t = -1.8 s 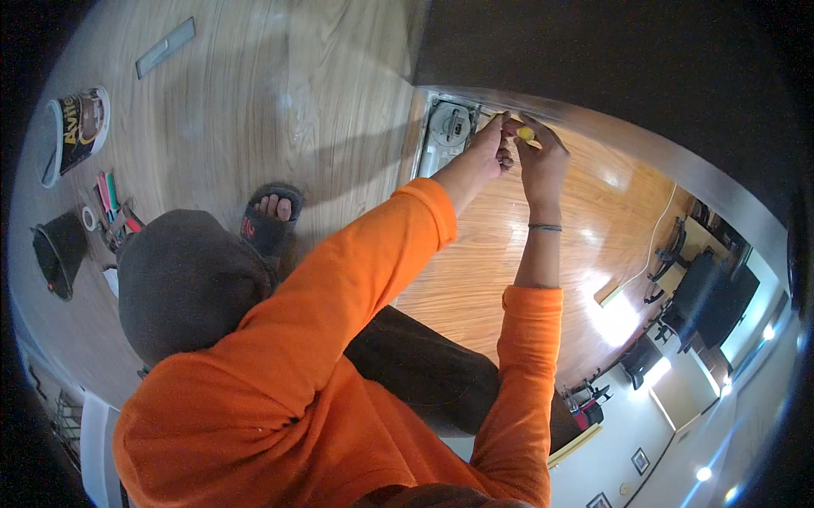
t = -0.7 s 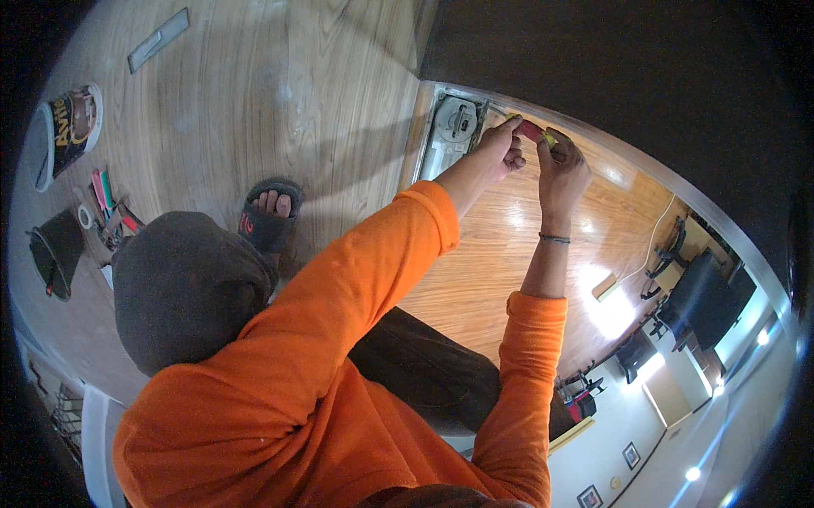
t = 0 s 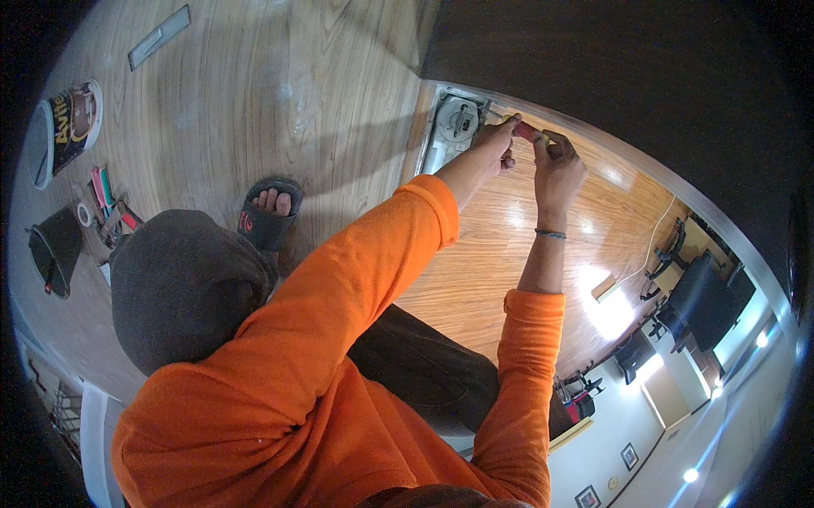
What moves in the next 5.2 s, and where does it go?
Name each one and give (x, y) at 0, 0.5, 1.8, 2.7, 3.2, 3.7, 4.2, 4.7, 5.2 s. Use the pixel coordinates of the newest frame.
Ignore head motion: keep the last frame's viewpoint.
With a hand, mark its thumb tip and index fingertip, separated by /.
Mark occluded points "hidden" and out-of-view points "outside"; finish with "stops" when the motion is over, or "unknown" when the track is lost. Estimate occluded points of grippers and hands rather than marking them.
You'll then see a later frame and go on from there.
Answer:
red and yellow screwdriver: (523, 128) (522, 126) (520, 122) (518, 122) (519, 123) (518, 127) (522, 129) (473, 169) (422, 154)
left hand: (519, 115)/(516, 134) (518, 111)/(515, 135) (516, 111)/(518, 130) (515, 112)/(520, 127) (515, 111)/(520, 126) (513, 117)/(522, 128) (518, 120)/(523, 133) (472, 149)/(473, 164) (430, 133)/(428, 151)
right hand: (540, 136)/(547, 135) (541, 132)/(548, 132) (539, 132)/(545, 122) (534, 135)/(540, 121) (536, 138)/(540, 121) (532, 139)/(542, 130) (538, 137)/(546, 136) (493, 113)/(496, 110) (487, 97)/(489, 96)

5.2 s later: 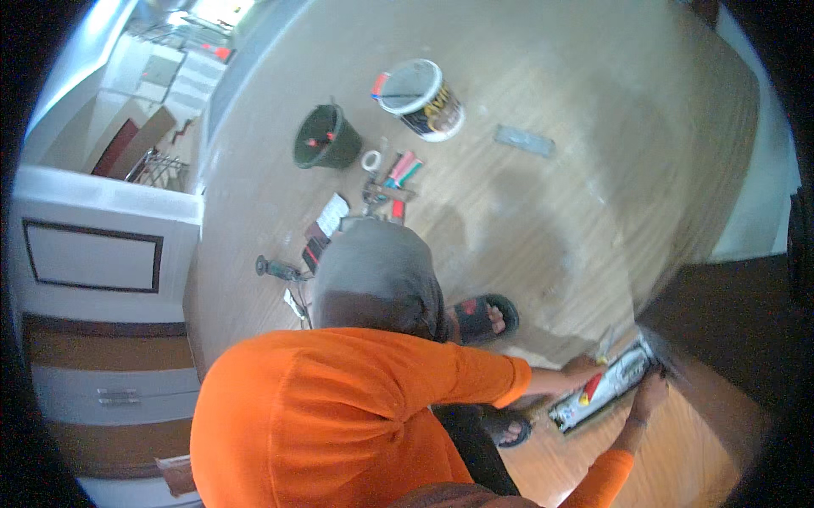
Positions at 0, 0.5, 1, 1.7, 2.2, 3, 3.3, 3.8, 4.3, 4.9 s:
red and yellow screwdriver: (594, 378) (597, 372) (589, 367) (585, 360) (580, 351) (573, 348) (573, 347) (574, 349) (568, 344) (569, 344)
left hand: (611, 368)/(598, 380) (609, 363)/(596, 375) (603, 354)/(589, 366) (594, 353)/(583, 365) (588, 344)/(582, 354) (583, 341)/(577, 349) (583, 340)/(577, 347) (583, 341)/(576, 351) (577, 339)/(571, 346) (577, 342)/(568, 346)

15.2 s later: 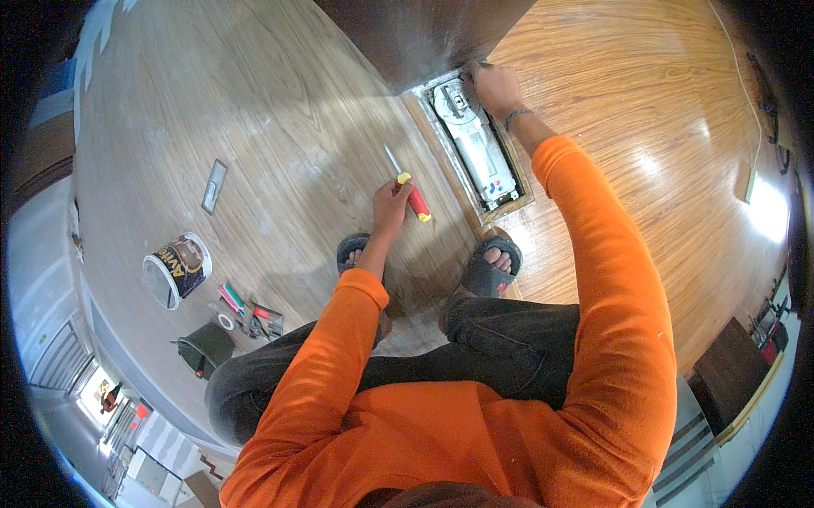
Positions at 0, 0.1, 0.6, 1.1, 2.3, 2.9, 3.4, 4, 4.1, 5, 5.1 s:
red and yellow screwdriver: (411, 188) (409, 189) (411, 180) (437, 185) (519, 207) (519, 204) (520, 203) (525, 200) (525, 200) (505, 200) (505, 200)
left hand: (411, 181)/(410, 192) (409, 181)/(408, 192) (401, 176)/(414, 178) (429, 179)/(434, 189) (456, 167)/(449, 188) (475, 202)/(472, 211) (473, 202)/(473, 209) (466, 195)/(465, 201) (465, 194)/(464, 199) (459, 187)/(457, 195) (459, 185)/(457, 194)
right hand: (470, 75)/(477, 75) (469, 71)/(475, 71) (442, 129)/(444, 126) (440, 192)/(447, 170) (527, 213)/(528, 206) (519, 212)/(530, 198) (515, 212)/(531, 198) (536, 199)/(537, 188) (536, 196)/(538, 189) (513, 212)/(517, 215) (514, 211)/(518, 215)

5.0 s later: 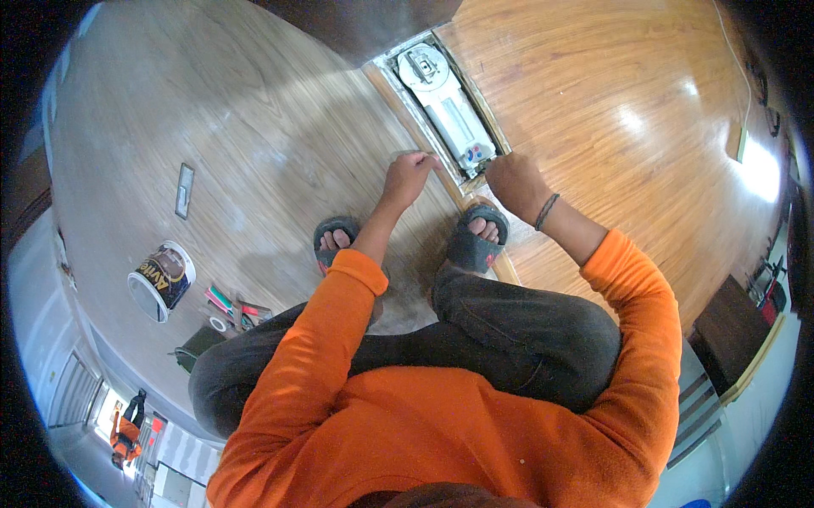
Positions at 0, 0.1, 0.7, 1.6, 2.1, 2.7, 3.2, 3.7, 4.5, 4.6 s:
red and yellow screwdriver: (487, 166) (487, 166) (485, 169) (511, 143) (497, 136) (499, 135) (498, 115) (521, 91) stops
left hand: (436, 156)/(435, 164) (436, 154)/(435, 164) (431, 153)/(429, 164) (423, 151)/(425, 165) (422, 152)/(424, 166) (422, 151)/(423, 164) (418, 131)/(417, 139) (422, 103)/(416, 97) (425, 107)/(420, 95) (430, 115)/(426, 102)
right hand: (497, 178)/(501, 181) (497, 178)/(502, 181) (494, 187)/(497, 190) (518, 143)/(523, 144) (505, 138)/(508, 140) (507, 130)/(510, 130) (507, 120)/(518, 114) (520, 99)/(531, 92) stops

